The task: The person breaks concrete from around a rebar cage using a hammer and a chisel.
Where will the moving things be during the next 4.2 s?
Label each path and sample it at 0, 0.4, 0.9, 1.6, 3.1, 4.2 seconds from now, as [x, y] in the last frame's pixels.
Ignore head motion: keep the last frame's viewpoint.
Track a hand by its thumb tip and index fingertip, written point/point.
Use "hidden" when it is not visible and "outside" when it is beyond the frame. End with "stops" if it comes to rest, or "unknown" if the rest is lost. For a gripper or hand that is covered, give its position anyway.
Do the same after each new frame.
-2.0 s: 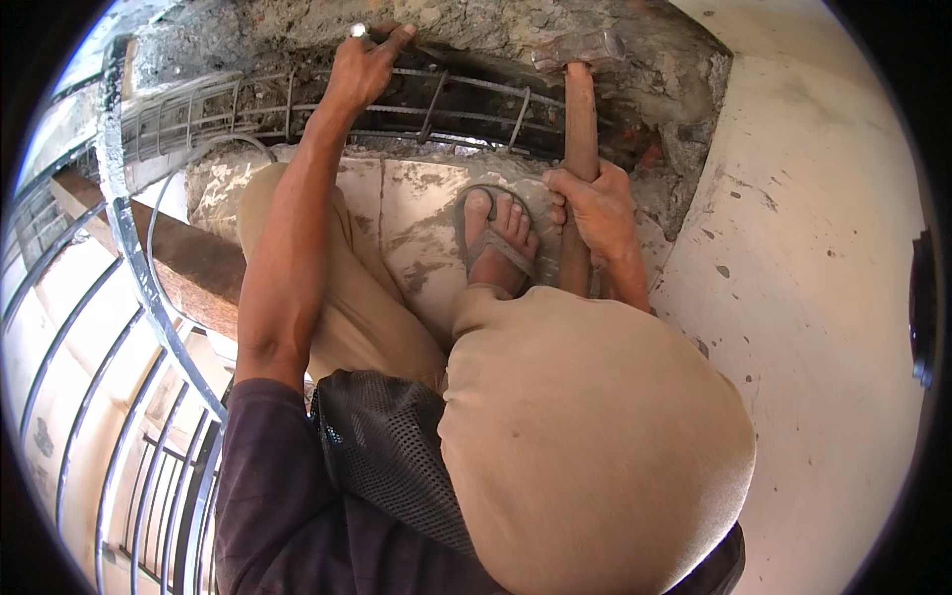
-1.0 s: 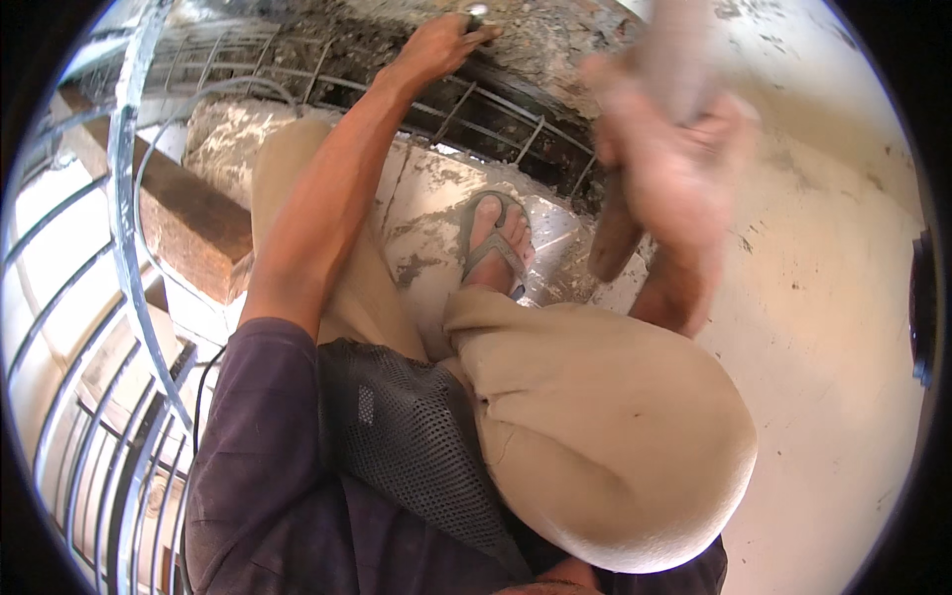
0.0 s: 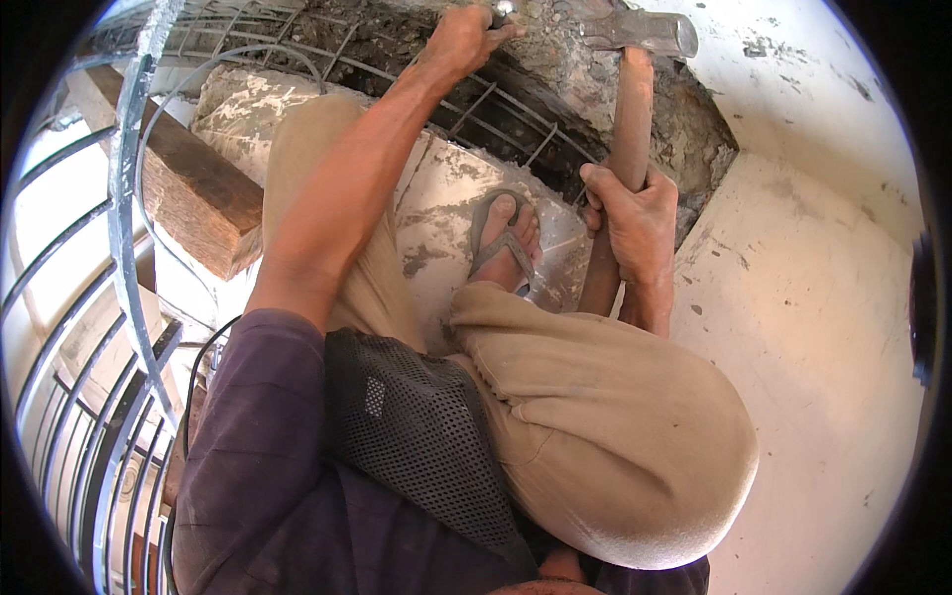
sledge hammer with wooden handle: [631, 134] [691, 94] [615, 83] [733, 113] [580, 114] [616, 81]
long steel chisel: [495, 18] [500, 21] [526, 27] [536, 47] [506, 23] [519, 22]
left hand: [513, 29]/[482, 32] [523, 30]/[500, 28] [548, 46]/[520, 35] [551, 68]/[539, 54] [539, 18]/outside [532, 31]/[527, 12]
right hand: [591, 169]/[599, 188] [623, 113]/[637, 122] [577, 109]/[593, 121] [663, 119]/[671, 142] [554, 137]/[565, 153] [585, 121]/[596, 120]

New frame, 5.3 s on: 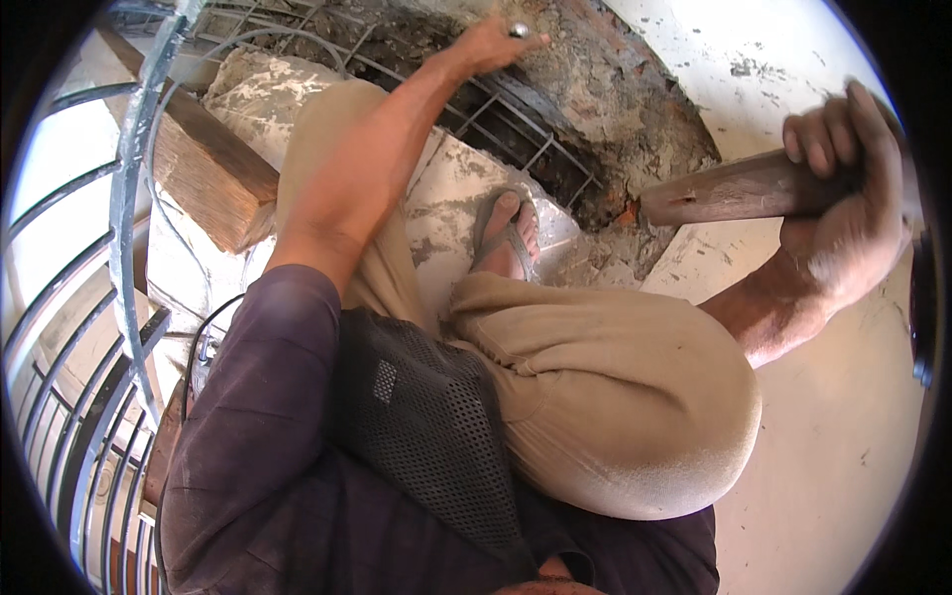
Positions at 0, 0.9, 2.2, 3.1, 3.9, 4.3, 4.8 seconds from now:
sledge hammer with wooden handle: [796, 181] [613, 178] [658, 209] [689, 240] [592, 195] [685, 220] [667, 206]
long steel chisel: [513, 33] outside [567, 138] [564, 125] [555, 110] [572, 101] [569, 92]
left hand: [544, 45]/[517, 47] outside [565, 147]/[551, 139] [569, 138]/[545, 123] [564, 116]/[544, 105] [576, 114]/[555, 101] [571, 109]/[552, 91]
right hand: [857, 102]/[836, 87] [578, 196]/[579, 204] [611, 214]/[609, 220] [649, 234]/[642, 239] [562, 212]/[561, 217] [642, 201]/[635, 207] [631, 184]/[625, 192]

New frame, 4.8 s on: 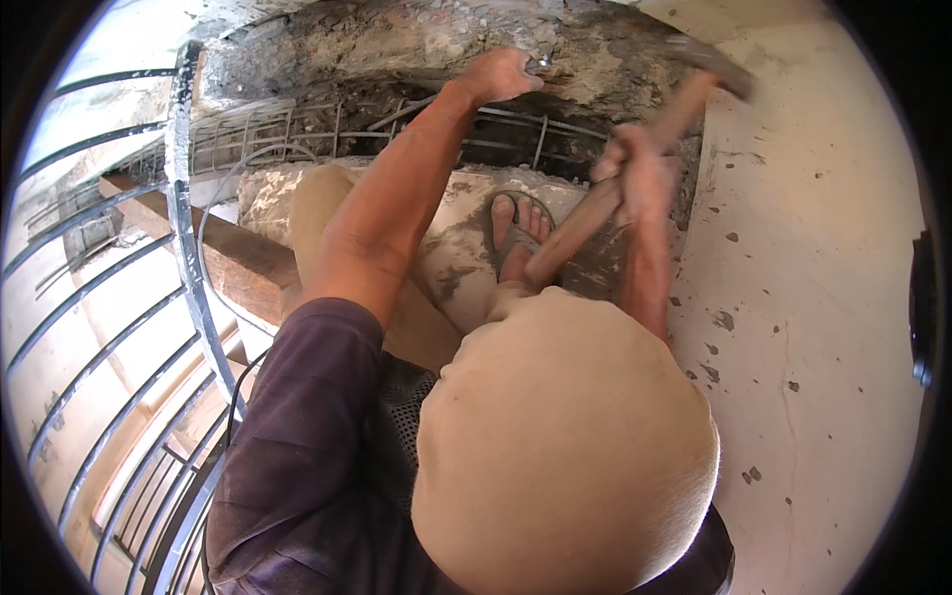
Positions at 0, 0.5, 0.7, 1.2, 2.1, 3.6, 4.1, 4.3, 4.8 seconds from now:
sledge hammer with wooden handle: [668, 131] [660, 124] [598, 128] [579, 111] [609, 98] [644, 153] [674, 187] [697, 215] [791, 264]
long steel chisel: [531, 67] [534, 65] [524, 69] [520, 58] [312, 71] hidden hidden hidden [650, 162]
left hand: [541, 82]/[518, 75] [537, 88]/[519, 76] [525, 90]/[511, 78] [533, 71]/[516, 62] [262, 13]/[271, 46] unknown
right hand: [614, 127]/[614, 139] [595, 136]/[596, 144] [575, 149]/[576, 156] [553, 128]/[557, 136] [582, 116]/[588, 127] [618, 166]/[627, 175] [643, 210]/[651, 223] [664, 238]/[666, 251] [725, 268]/[759, 266]

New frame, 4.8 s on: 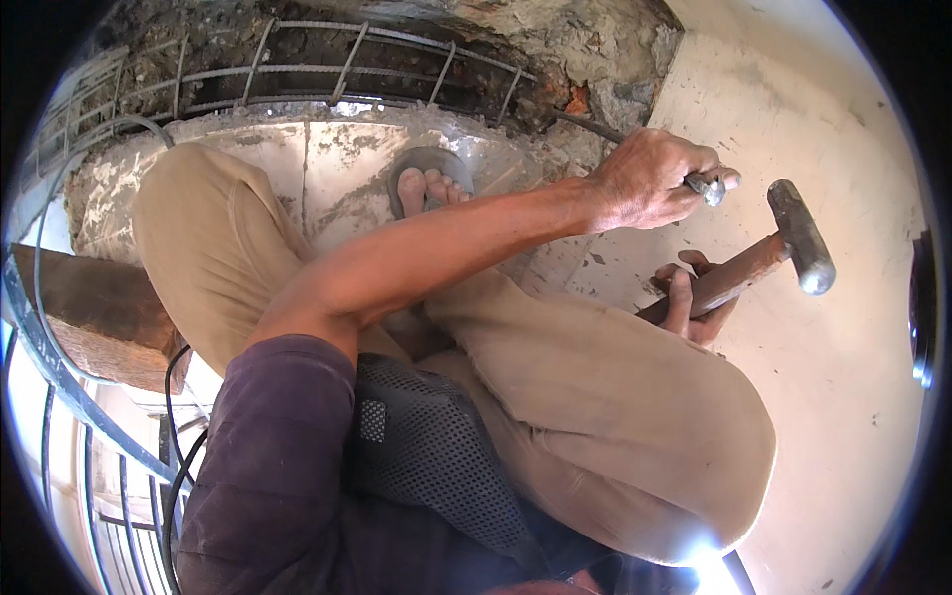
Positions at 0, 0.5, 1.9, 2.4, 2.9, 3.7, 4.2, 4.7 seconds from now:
sledge hammer with wooden handle: [739, 272] [781, 330] [762, 279] [729, 243] [723, 244] [752, 257] [713, 255] [726, 285]
long steel chisel: [613, 137] [611, 138] [613, 125] [601, 125] [589, 110] [611, 123] [611, 124] [611, 157]
left hand: [719, 180]/[697, 181] [715, 193]/[683, 185] [692, 146]/[679, 140] [672, 149]/[662, 140] [664, 126]/[656, 113] [684, 144]/[664, 132] [634, 133]/[635, 119] [636, 162]/[615, 153]
right hand: [682, 264]/[704, 259] [725, 316]/[733, 324] [724, 335]/[727, 315] [668, 295]/[679, 298] [709, 321]/[715, 307] [668, 294]/[684, 304] [638, 278]/[649, 283] [645, 286]/[647, 296]

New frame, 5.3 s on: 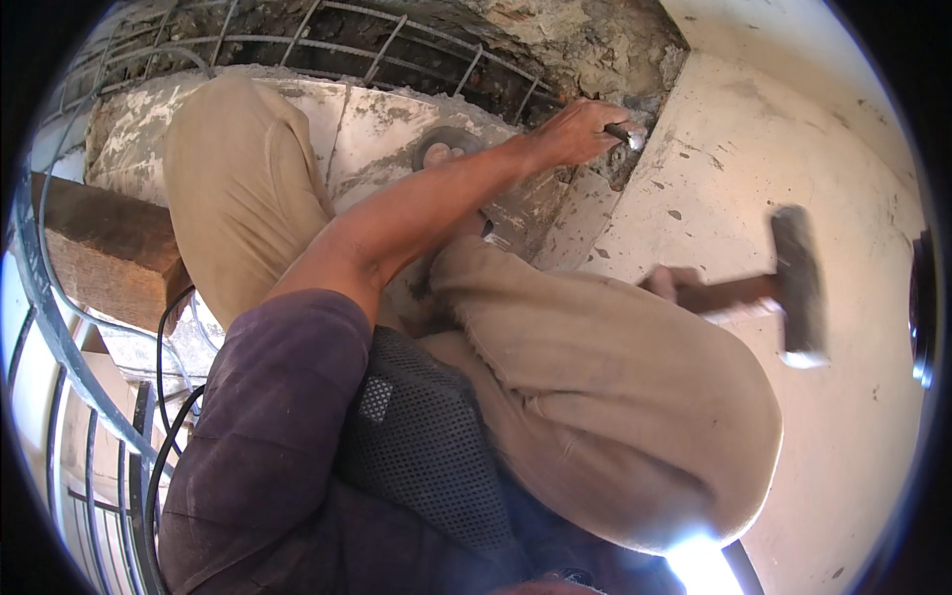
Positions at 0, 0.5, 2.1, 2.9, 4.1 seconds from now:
sledge hammer with wooden handle: [741, 295] [765, 314] [639, 220] [815, 335] [757, 299]
left hand: [636, 136]/[613, 129] [624, 138]/[635, 128] [615, 143]/[621, 132] [613, 134]/[624, 122] [609, 136]/[616, 126]
right hand: [664, 269]/[666, 272] [655, 263]/[664, 265] [609, 252]/[617, 260] [734, 324]/[708, 302] [661, 262]/[659, 266]

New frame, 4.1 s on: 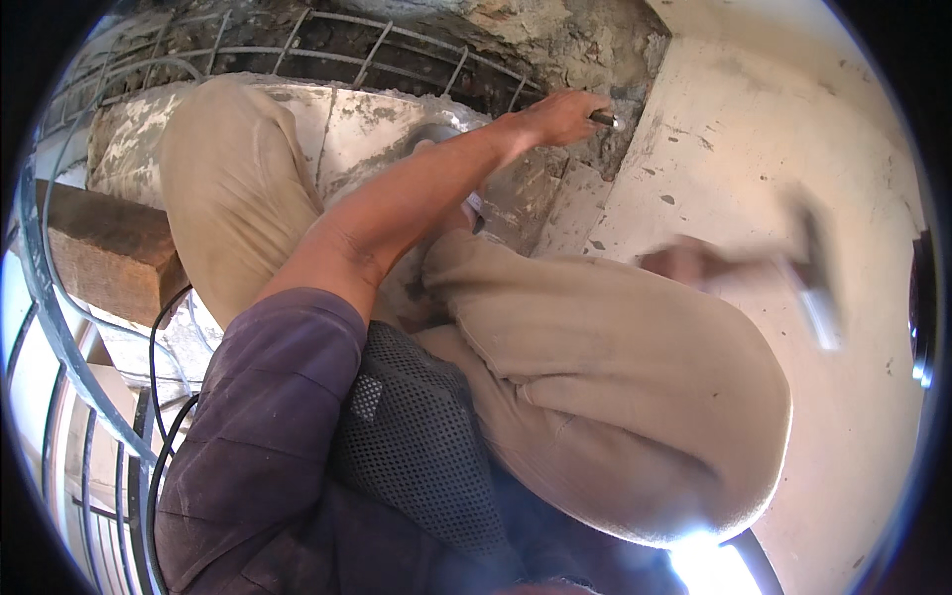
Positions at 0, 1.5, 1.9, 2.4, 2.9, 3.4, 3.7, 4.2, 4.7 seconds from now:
sledge hammer with wooden handle: [756, 272] [799, 300] [665, 209] [620, 208] [600, 200] [597, 210] [815, 353] [803, 317] [735, 251]
long steel chisel: [598, 116] [578, 113] [587, 125] [585, 123] [578, 124] [589, 119] stops
right hand: [652, 242]/[650, 248] [710, 266]/[704, 252] [609, 248]/[617, 253] [584, 255]/[596, 259] [593, 246]/[592, 254] [594, 244]/[594, 249] [716, 299]/[706, 286] [698, 287]/[697, 282] [651, 255]/[646, 252]

